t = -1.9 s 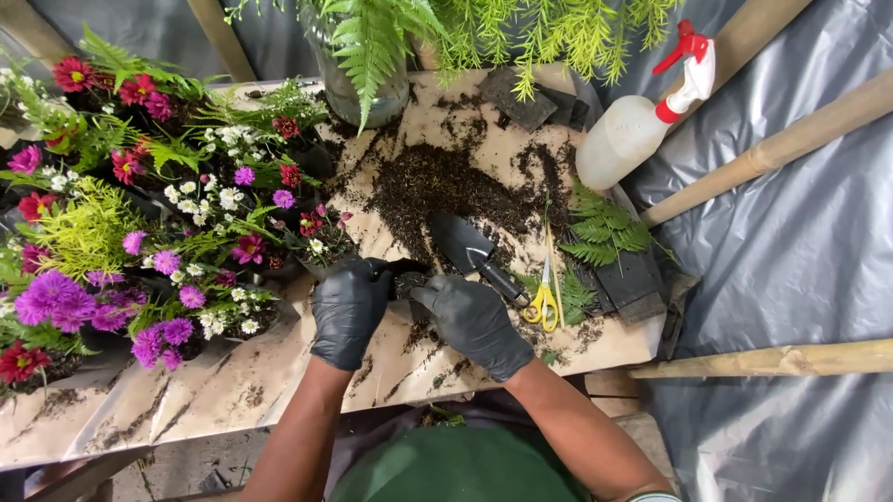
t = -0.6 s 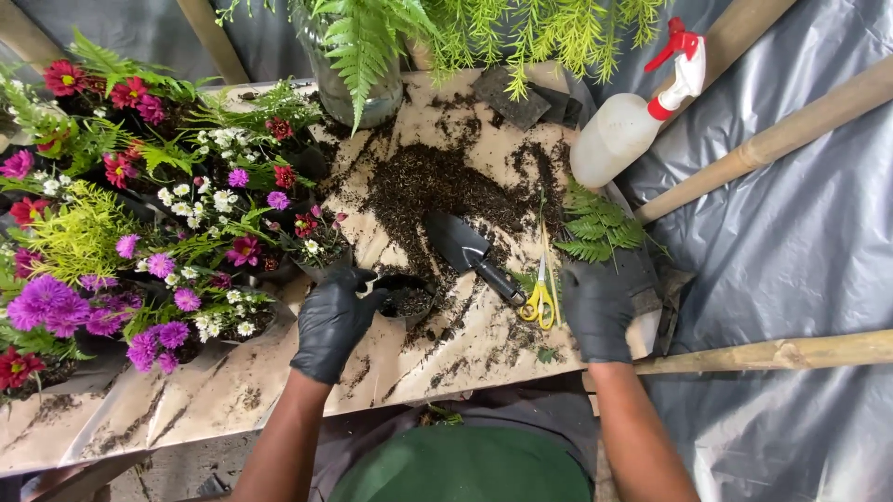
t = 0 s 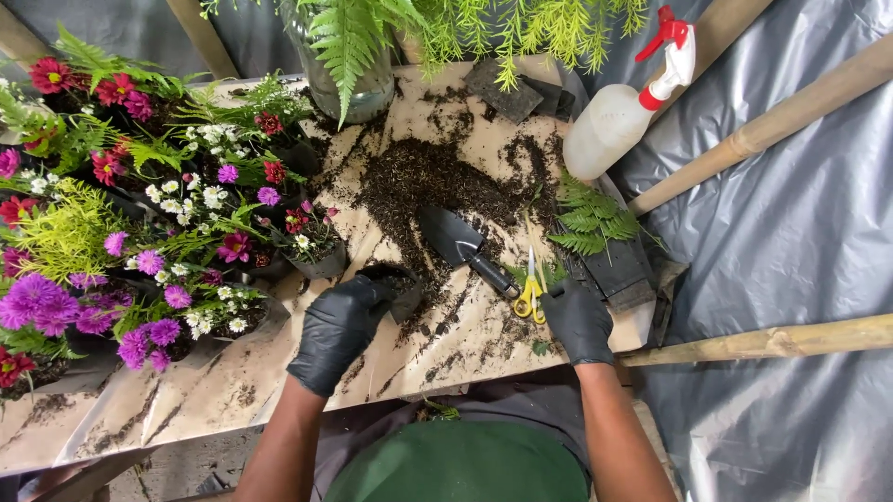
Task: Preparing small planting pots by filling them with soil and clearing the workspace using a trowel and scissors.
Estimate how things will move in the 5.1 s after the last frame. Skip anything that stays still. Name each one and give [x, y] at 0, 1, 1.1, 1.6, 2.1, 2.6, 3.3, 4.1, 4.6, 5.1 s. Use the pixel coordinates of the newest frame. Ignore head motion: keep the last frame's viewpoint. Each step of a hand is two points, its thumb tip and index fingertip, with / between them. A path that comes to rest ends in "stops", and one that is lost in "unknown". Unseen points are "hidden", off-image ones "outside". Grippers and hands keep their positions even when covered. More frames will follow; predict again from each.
thin wooden stick: [539, 265] [444, 295] [421, 296] [392, 295] [411, 294] [409, 296] [411, 278] [389, 289] [419, 285] [536, 227]
left hand: [392, 304]/[394, 289] [393, 323]/[395, 314] [392, 323]/[396, 313] [395, 322]/[394, 313] [396, 322]/[396, 316] [393, 287]/[391, 261] [386, 282]/[368, 296] [392, 287]/[377, 305] [385, 284]/[368, 307] [420, 317]/[355, 251]
right hand: [537, 295]/[549, 295] [472, 291]/[455, 282] [438, 283]/[428, 281] [393, 295]/[391, 291] [416, 286]/[417, 283] [417, 289]/[416, 282] [418, 276]/[417, 270] [382, 285]/[384, 275] [429, 284]/[424, 274] [533, 262]/[525, 244]

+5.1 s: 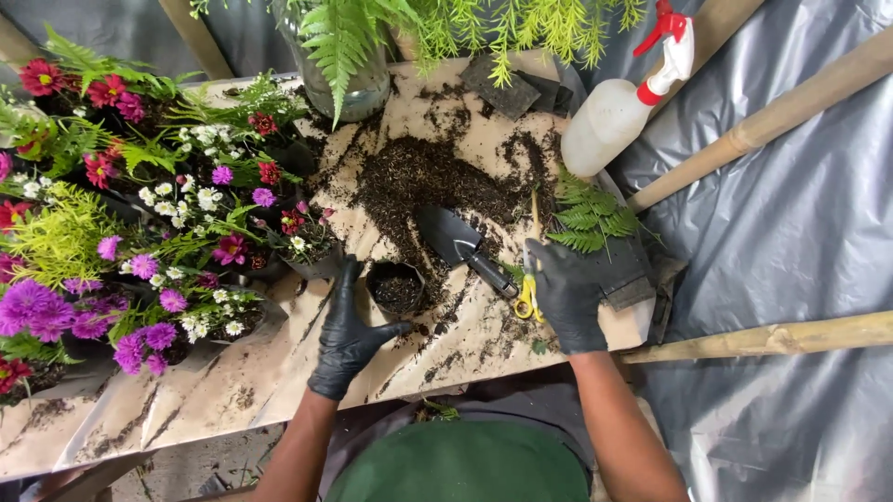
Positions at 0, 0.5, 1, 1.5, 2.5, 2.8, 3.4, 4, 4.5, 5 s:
small black plastic planting pot: [396, 289] [395, 277] [394, 278] [397, 274] [403, 266] [405, 269] [403, 268] [401, 267] [395, 261] [409, 251]
thin wooden stick: [536, 230] [517, 209] stops
black hand trowel: [463, 250] [463, 246] [522, 181] [471, 208] [466, 226] [477, 234] [452, 250] [493, 238] [483, 161] [448, 218]
left hand: [420, 318]/[354, 252] [421, 298]/[359, 237] [424, 298]/[362, 239] [424, 292]/[366, 234] [434, 288]/[374, 224] [439, 288]/[377, 227] [405, 269]/[385, 231] [427, 293]/[366, 229] [427, 277]/[357, 218] [434, 271]/[379, 205]
right hand: [534, 262]/[525, 243] [472, 282]/[481, 253] [531, 218]/[527, 187] [482, 237]/[471, 203] [491, 264]/[485, 236] [514, 263]/[497, 235] [488, 265]/[479, 245] [511, 269]/[503, 246] [504, 186]/[496, 157] [457, 246]/[451, 221]

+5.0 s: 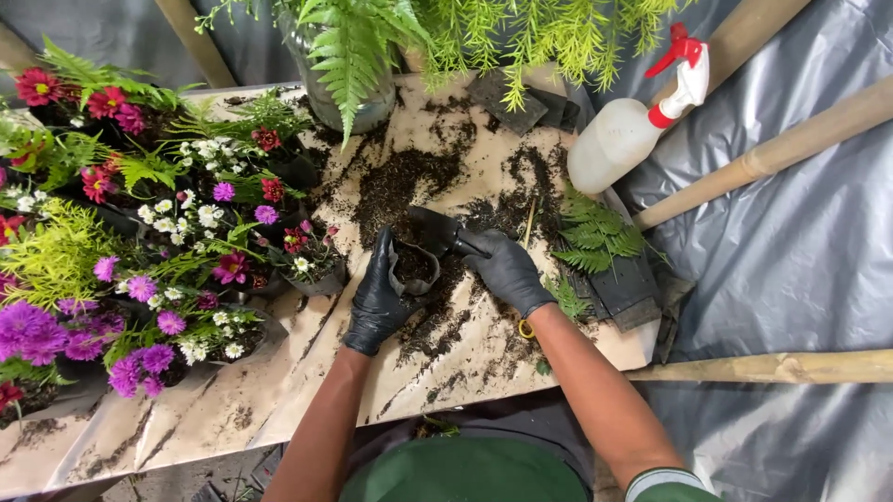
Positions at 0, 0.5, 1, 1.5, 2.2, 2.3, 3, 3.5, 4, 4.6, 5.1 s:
small black plastic planting pot: [413, 271] [407, 276] [409, 280] [404, 279] [405, 286] [405, 293] stops
black hand trowel: [452, 236] [478, 240] [467, 257] [481, 241] [476, 242] [476, 242] [469, 238] [446, 262] [464, 258] [464, 272] [492, 247]
left hand: [438, 291]/[383, 223] [434, 299]/[376, 231] [442, 308]/[379, 234] [424, 297]/[375, 241] [394, 282]/[389, 277] [391, 283]/[384, 277] [367, 263]/[367, 259] [391, 239]/[406, 232] [398, 260]/[383, 240] [402, 262]/[398, 259] [392, 269]/[385, 258]
right hand: [461, 263]/[455, 237] [503, 270]/[498, 240] [504, 282]/[481, 257] [497, 270]/[493, 241] [429, 296]/[424, 289] [435, 299]/[426, 294] [484, 265]/[489, 239] [463, 282]/[459, 260] [488, 285]/[482, 256] [499, 282]/[493, 282] [515, 272]/[513, 248]

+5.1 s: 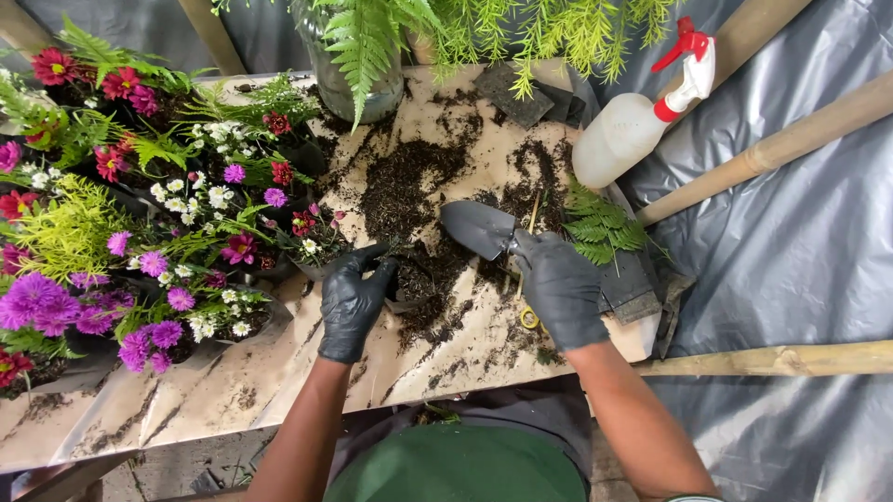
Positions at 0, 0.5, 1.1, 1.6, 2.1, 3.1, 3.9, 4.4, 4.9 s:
small black plastic planting pot: [409, 282] [405, 280] [405, 280] [409, 286] [410, 286] [401, 301] stops
black hand trowel: [495, 237] [500, 249] [500, 249] [500, 249] [500, 249] [500, 249] [496, 246] [480, 207] [437, 215]
left hand: [397, 256]/[389, 245] [408, 293]/[395, 281] [396, 286]/[382, 277] [391, 291]/[385, 276] [395, 296]/[379, 261] [402, 297]/[372, 267] [424, 336]/[374, 268] [351, 289]/[361, 254] [380, 220]/[373, 195]
right hand: [518, 262]/[517, 239] [425, 282]/[420, 271] [415, 300]/[413, 294] [420, 286]/[425, 274] [436, 285]/[434, 249] [586, 257]/[588, 246] [510, 273]/[519, 253] [500, 239]/[499, 215] [453, 249]/[447, 229]

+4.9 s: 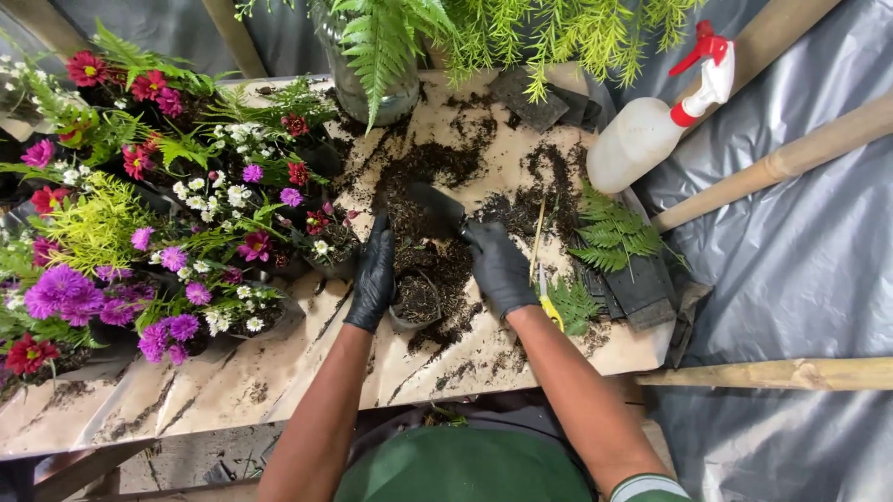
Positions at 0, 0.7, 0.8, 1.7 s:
black hand trowel: [449, 216] [474, 254] [473, 267] [496, 257]
left hand: [393, 221]/[387, 196] [378, 272]/[390, 239] [382, 281]/[384, 249] [399, 283]/[401, 257]
right hand: [465, 250]/[459, 230] [500, 298]/[494, 268] [496, 309]/[495, 278] [511, 290]/[516, 262]

